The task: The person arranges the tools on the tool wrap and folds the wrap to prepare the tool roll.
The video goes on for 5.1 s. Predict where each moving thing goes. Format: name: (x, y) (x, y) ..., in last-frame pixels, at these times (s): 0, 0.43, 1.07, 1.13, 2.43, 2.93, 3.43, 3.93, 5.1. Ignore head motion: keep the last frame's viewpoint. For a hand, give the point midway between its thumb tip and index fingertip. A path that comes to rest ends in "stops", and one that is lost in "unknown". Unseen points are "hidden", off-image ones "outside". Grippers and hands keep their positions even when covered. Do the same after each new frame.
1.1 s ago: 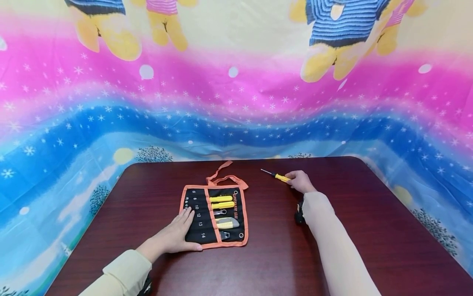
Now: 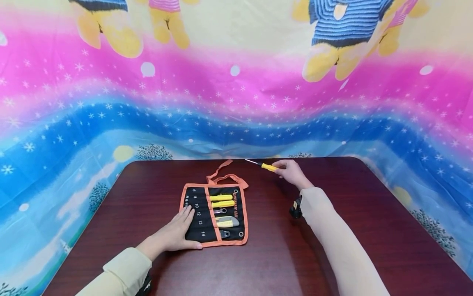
yellow-handled screwdriver: (265, 166) (252, 168) (235, 179) (235, 180) (227, 190) (218, 190) (216, 191) stops
right hand: (276, 169) (264, 170) (247, 181) (246, 182) (238, 188) (228, 189) stops

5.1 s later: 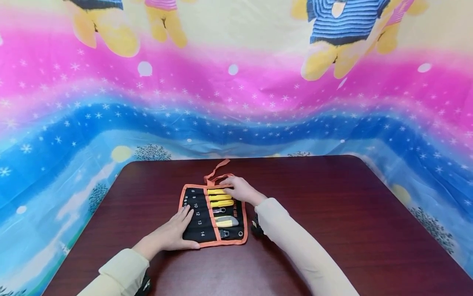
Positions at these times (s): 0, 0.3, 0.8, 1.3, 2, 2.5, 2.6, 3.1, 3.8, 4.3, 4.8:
black tool wrap with orange trim: (213, 215) (213, 215) (213, 215) (211, 215) (212, 206) (212, 205) (212, 205) (212, 204) (211, 205) (211, 199) hidden
left hand: (199, 228) (194, 232) (190, 238) (188, 240) (185, 211) (188, 201) (188, 201) (189, 202) (189, 215) (186, 200) unknown
right hand: (223, 188) (230, 197) (240, 236) (243, 242) (241, 207) (238, 198) (237, 198) (236, 200) (234, 209) (235, 196) unknown

